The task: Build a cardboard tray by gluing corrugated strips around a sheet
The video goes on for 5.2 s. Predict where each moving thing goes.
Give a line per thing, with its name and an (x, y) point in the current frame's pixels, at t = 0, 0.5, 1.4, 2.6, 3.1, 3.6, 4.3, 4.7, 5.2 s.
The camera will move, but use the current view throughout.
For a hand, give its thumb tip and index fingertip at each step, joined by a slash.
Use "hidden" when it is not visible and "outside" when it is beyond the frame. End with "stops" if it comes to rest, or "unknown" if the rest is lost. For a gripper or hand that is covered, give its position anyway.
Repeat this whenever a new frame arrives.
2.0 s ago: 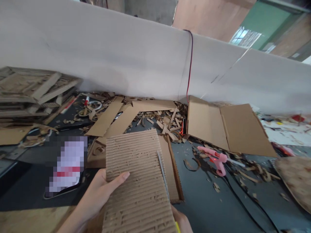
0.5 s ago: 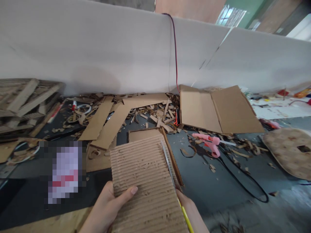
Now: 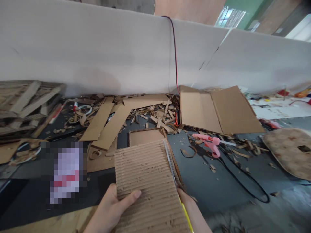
corrugated cardboard sheet: (148, 194) (139, 188) (106, 109) stops
red and yellow handled scissors: (177, 191) (179, 183) (199, 164) stops
narrow corrugated cardboard strip: hidden hidden (178, 178) (152, 142) (153, 145) (152, 145) (145, 136) (148, 135) (138, 129)
left hand: (141, 188)/(142, 184) (130, 180)/(128, 181) (133, 149)/(131, 144) (129, 148)/(129, 139) (127, 134)/(124, 127) (126, 134)/(125, 125) (135, 124)/(139, 124) (148, 137)/(149, 135) (138, 124)/(136, 126)
right hand: (168, 201)/(163, 195) (170, 188)/(171, 203) (192, 174)/(197, 172) (153, 143)/(156, 146) (152, 144)/(154, 147) (150, 145)/(153, 148) (152, 146)/(152, 148) (151, 144)/(150, 147) (151, 146)/(149, 143)

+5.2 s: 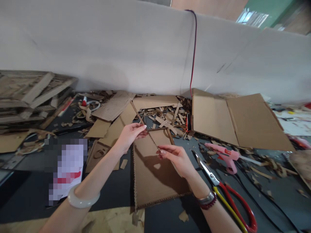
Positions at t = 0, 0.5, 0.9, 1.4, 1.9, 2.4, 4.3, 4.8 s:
narrow corrugated cardboard strip: (147, 131) (141, 145) (133, 148) (171, 152) (143, 163) (126, 151) (127, 147) (130, 150)
left hand: (147, 126)/(145, 128) (152, 157)/(151, 155) (144, 164)/(142, 160) (129, 152)/(138, 147) (142, 164)/(145, 160) (140, 158)/(140, 158) (138, 159)/(139, 162) (139, 160)/(141, 164)
right hand: (161, 151)/(158, 147) (152, 162)/(148, 160) (144, 173)/(143, 168) (168, 154)/(168, 148) (150, 176)/(145, 165) (149, 169)/(145, 164) (161, 194)/(159, 202) (148, 178)/(144, 179)

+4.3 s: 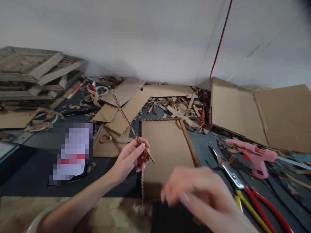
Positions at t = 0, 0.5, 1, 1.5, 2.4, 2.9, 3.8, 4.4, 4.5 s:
narrow corrugated cardboard strip: (134, 131) (138, 135) stops
left hand: (147, 144)/(148, 149) (148, 147)/(149, 151) (148, 147)/(149, 152) (149, 148)/(149, 153) (150, 150)/(151, 154) stops
right hand: (177, 188)/(175, 198) (157, 168)/(153, 168) (156, 167)/(152, 167) (156, 168)/(152, 169) (159, 173)/(152, 175) (159, 175)/(153, 178) (160, 175)/(154, 180) (158, 173)/(153, 178) (158, 173)/(153, 176)

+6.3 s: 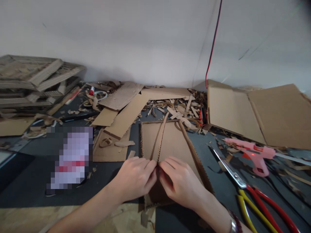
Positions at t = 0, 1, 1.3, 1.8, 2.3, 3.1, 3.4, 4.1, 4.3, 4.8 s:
left hand: (153, 169)/(152, 172) (156, 163)/(151, 176) (156, 164)/(151, 176) (156, 165)/(153, 175) (156, 164)/(152, 176) (155, 170)/(153, 179) (156, 169)/(154, 178) (157, 170)/(156, 178) (157, 170)/(155, 179) (157, 169)/(154, 181)
right hand: (163, 170)/(162, 180) (164, 165)/(157, 169) (165, 165)/(160, 171) (163, 165)/(161, 173) (163, 165)/(161, 172) (164, 167)/(163, 177) (165, 167)/(166, 177) (163, 170)/(164, 182) (163, 170)/(166, 185) (163, 170)/(166, 185)

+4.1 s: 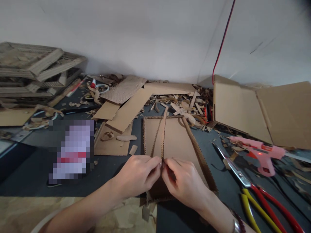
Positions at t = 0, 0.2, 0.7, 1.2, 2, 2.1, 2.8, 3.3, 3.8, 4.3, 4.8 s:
narrow corrugated cardboard strip: (163, 136) (164, 136) (164, 137) (163, 134) (163, 135) (164, 135) (164, 133) (159, 133) (155, 135) (158, 132) (157, 134)
left hand: (159, 165)/(158, 173) (160, 165)/(157, 174) (160, 164)/(156, 176) (158, 160)/(159, 170) (159, 163)/(154, 175) (159, 163)/(154, 175) (158, 161)/(154, 174) (161, 163)/(158, 175) (164, 167)/(160, 179) (164, 171)/(162, 184) (168, 172)/(162, 182)
right hand: (166, 165)/(166, 177) (166, 165)/(169, 180) (166, 165)/(169, 181) (168, 161)/(164, 161) (167, 159)/(166, 166) (166, 158)/(166, 165) (166, 156)/(166, 162) (170, 159)/(167, 162) (169, 163)/(165, 163) (171, 172)/(163, 168) (167, 166)/(161, 165)

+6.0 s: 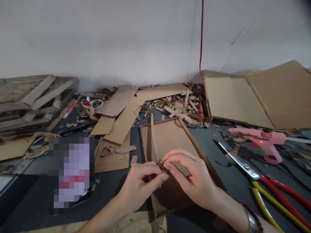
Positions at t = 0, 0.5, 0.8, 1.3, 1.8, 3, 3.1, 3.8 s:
left hand: (167, 173)/(164, 187) (167, 172)/(167, 182) (166, 173)/(168, 182) (167, 174)/(164, 182) (168, 172)/(167, 183) (169, 174)/(167, 181) (168, 174)/(166, 184) (168, 175)/(167, 185)

